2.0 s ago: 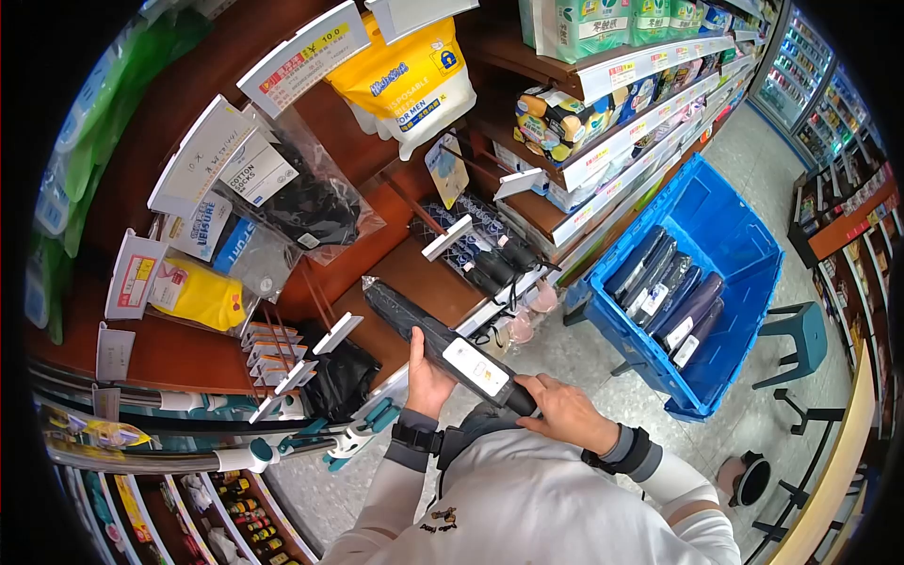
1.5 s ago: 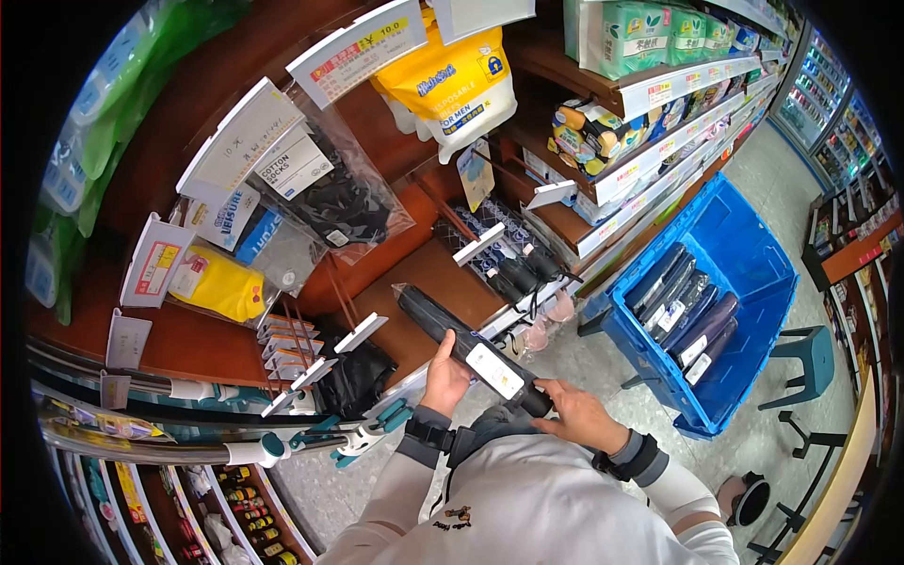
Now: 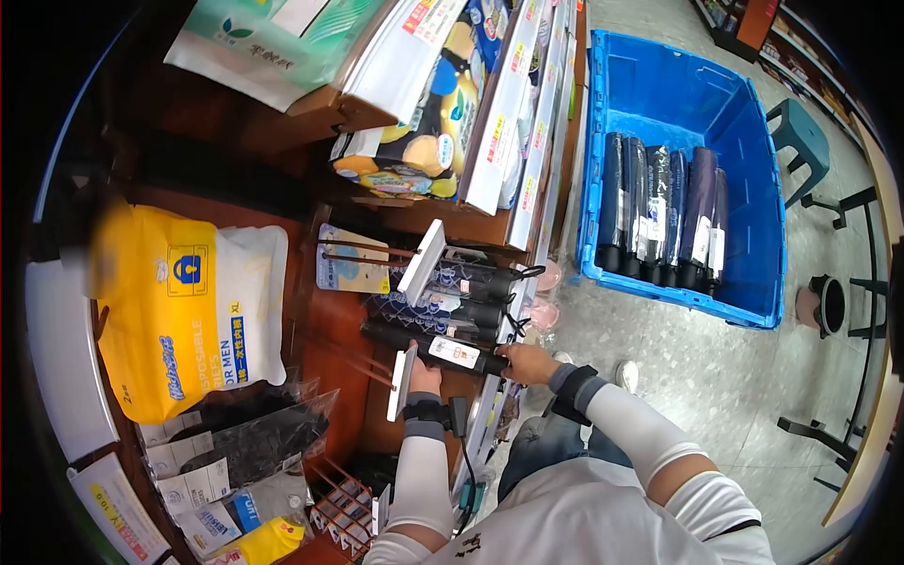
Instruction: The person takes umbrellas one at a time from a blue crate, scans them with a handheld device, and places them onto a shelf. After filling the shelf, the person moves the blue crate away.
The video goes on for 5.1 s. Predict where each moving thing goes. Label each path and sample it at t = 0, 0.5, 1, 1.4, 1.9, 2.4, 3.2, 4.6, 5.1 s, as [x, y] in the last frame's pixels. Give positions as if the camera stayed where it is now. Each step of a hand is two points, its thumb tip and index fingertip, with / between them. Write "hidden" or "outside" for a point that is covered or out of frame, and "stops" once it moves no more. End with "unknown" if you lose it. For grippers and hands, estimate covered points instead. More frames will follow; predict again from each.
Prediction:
purple folded umbrella: [698, 215] [698, 215] [698, 215] [704, 206] [708, 203] [717, 205] [452, 408] [432, 371] [437, 374]
left hand: [426, 352]/[408, 342] [423, 350]/[428, 350] [430, 369]/[438, 378] [453, 394]/[455, 399] [482, 401]/[474, 396] [553, 370]/[545, 353] [451, 412]/[455, 400] [421, 371]/[420, 367] [433, 373]/[428, 369]
right hand: [506, 374]/[499, 354] [551, 355]/[546, 331] [703, 229]/[717, 229] [691, 228]/[713, 230] [701, 207]/[699, 216] [744, 253]/[728, 234] [503, 420]/[501, 385] [606, 384]/[607, 357] [666, 289]/[660, 260]

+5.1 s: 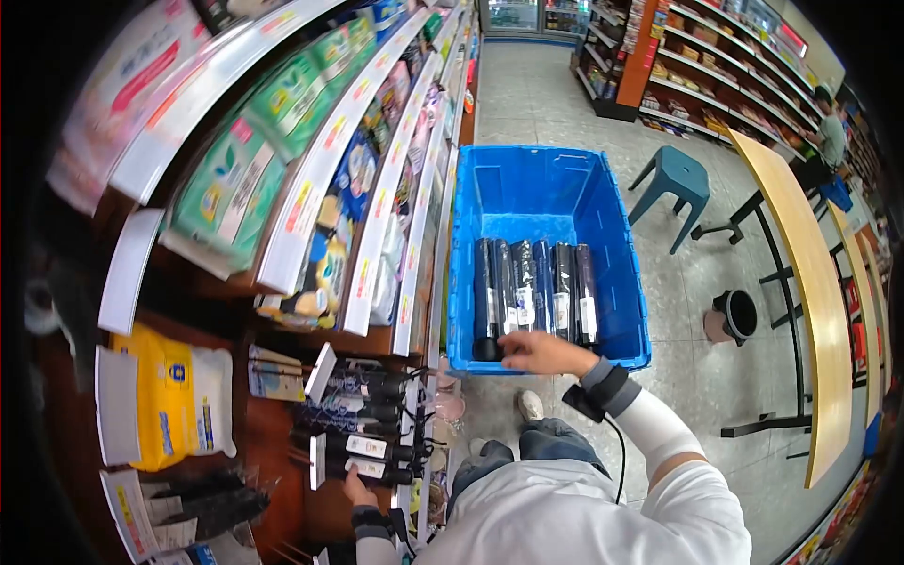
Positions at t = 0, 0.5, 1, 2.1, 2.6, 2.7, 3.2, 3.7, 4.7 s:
purple folded umbrella: [586, 297] [586, 297] [580, 296] [581, 294] [582, 294] [582, 294] [578, 292] [529, 321] [383, 478]
left hand: [354, 465]/[351, 463] [373, 485]/[375, 483] [408, 466]/[395, 469] [419, 462]/[398, 467] [421, 471]/[401, 475] [426, 472]/[407, 478] [406, 458]/[388, 448] [464, 408]/[457, 392] [365, 481]/[376, 470]
right hand: [508, 365]/[504, 343] [567, 308]/[573, 313] [584, 302]/[596, 300] [582, 304]/[594, 302] [580, 304]/[594, 302] [578, 304]/[595, 302] [583, 280]/[581, 288] [543, 344]/[534, 333] [457, 493]/[447, 475]

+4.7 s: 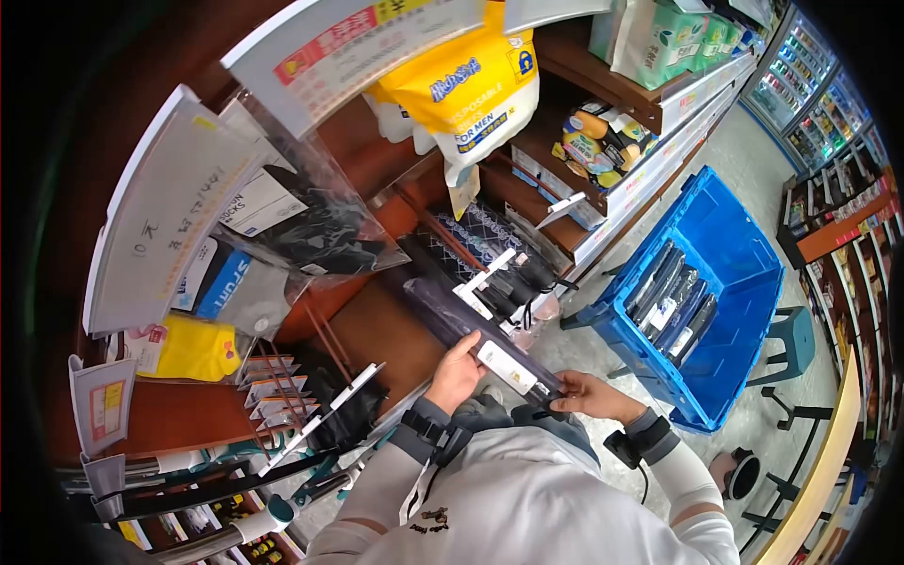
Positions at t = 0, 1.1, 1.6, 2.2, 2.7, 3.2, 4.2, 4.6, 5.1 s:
purple folded umbrella: [483, 343] [419, 332] [414, 331] [412, 330] [412, 330] [401, 322] stops
black folded umbrella in clear wrap: [692, 328] [692, 328] [692, 328] [692, 328] [692, 328] [692, 328] [694, 334] [729, 329] [685, 347]
left hand: [474, 332]/[488, 331] [403, 319]/[402, 314] [400, 315]/[399, 313] [405, 317]/[391, 311] [413, 325]/[402, 326] [432, 342]/[413, 342] [480, 334]/[460, 318] [509, 331]/[506, 310] [620, 352]/[623, 341]
right hand: [554, 407]/[549, 385] [481, 395]/[482, 377] [512, 396]/[516, 383] [540, 398]/[544, 387] [655, 330]/[651, 319] [688, 354]/[688, 360] [685, 340]/[681, 347] [731, 328]/[722, 333] [689, 376]/[679, 368]

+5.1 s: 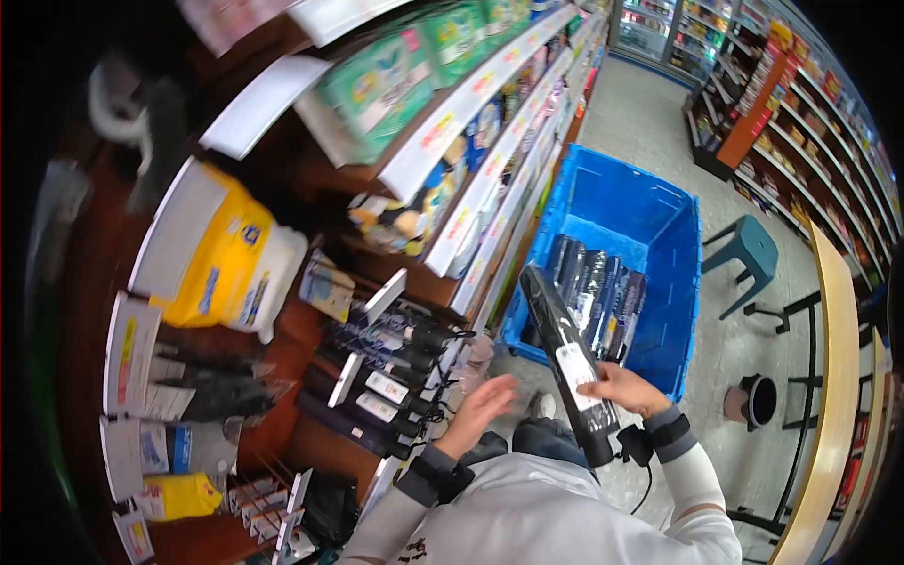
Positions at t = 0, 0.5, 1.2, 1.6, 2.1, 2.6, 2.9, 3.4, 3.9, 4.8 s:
black folded umbrella in clear wrap: [568, 362] [445, 435] [386, 433] [386, 430] [375, 411] [359, 385] [364, 379] [368, 373] stops
left hand: [503, 393]/[509, 377] [432, 409]/[449, 405] [374, 409]/[382, 405] [374, 410]/[382, 407] [370, 393]/[379, 390] [347, 367]/[354, 366] [354, 369]/[358, 369] [358, 379]/[357, 373] [368, 390]/[363, 385] [383, 420]/[378, 418]
right hand: [581, 390]/[577, 381] [464, 462]/[475, 435] [461, 493]/[463, 464] [463, 479]/[462, 457] [446, 452]/[444, 445] [413, 420]/[415, 417] [412, 411]/[415, 401] [421, 400]/[426, 383] [478, 376]/[478, 360] [590, 328]/[599, 331]

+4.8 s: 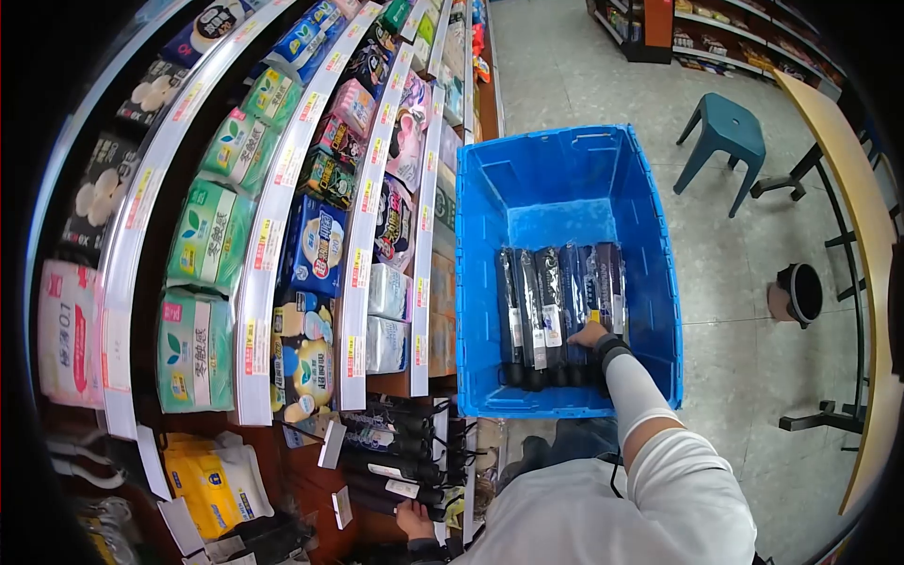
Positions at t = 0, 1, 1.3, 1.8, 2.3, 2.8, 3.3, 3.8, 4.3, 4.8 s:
navy folded umbrella with white lettering: [575, 311] [579, 311] [570, 329] [498, 444] [422, 487] [393, 493] [396, 481] [391, 477] [393, 482] [387, 489]
left hand: [406, 501]/[403, 499] [415, 496]/[402, 491] [418, 486]/[407, 476] [457, 472]/[473, 459] [403, 503]/[408, 495] [375, 499]/[378, 499] [370, 484]/[374, 484] [373, 482]/[375, 481] [382, 496]/[379, 491] [379, 493]/[381, 492]
right hand: [565, 342]/[581, 334] [577, 318]/[580, 324] [574, 354]/[571, 351] [502, 496]/[497, 475] [449, 517]/[450, 501] [437, 520]/[428, 495] [440, 504]/[442, 487] [441, 498]/[444, 482] [439, 502]/[444, 486] [428, 516]/[433, 501]

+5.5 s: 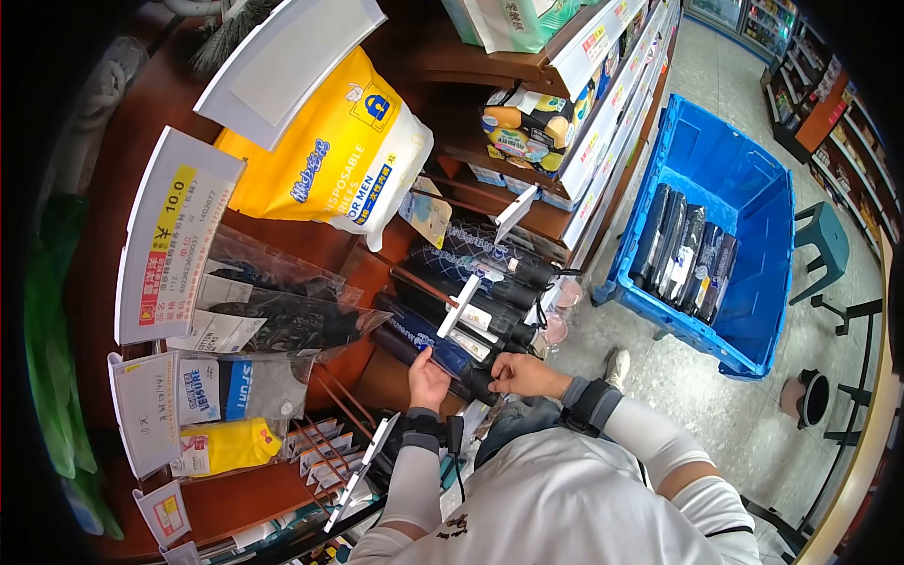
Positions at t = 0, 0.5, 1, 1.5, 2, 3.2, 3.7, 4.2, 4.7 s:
navy folded umbrella with white lettering: [435, 349] [435, 349] [443, 350] [447, 334] [449, 333] [457, 334] stops
left hand: [429, 347]/[437, 342] [425, 348]/[434, 338] [436, 343]/[442, 338] [449, 342]/[445, 334] [454, 342]/[443, 331] [455, 343]/[441, 329] [467, 355]/[459, 352] [484, 362]/[482, 363] [494, 355]/[489, 353]
right hand: [492, 389]/[500, 376] [489, 385]/[494, 387] [501, 393]/[507, 369] [507, 385]/[514, 360] [510, 376]/[515, 354] [631, 311]/[629, 296] [707, 270]/[710, 282] [669, 274]/[682, 281] [674, 274]/[679, 282]

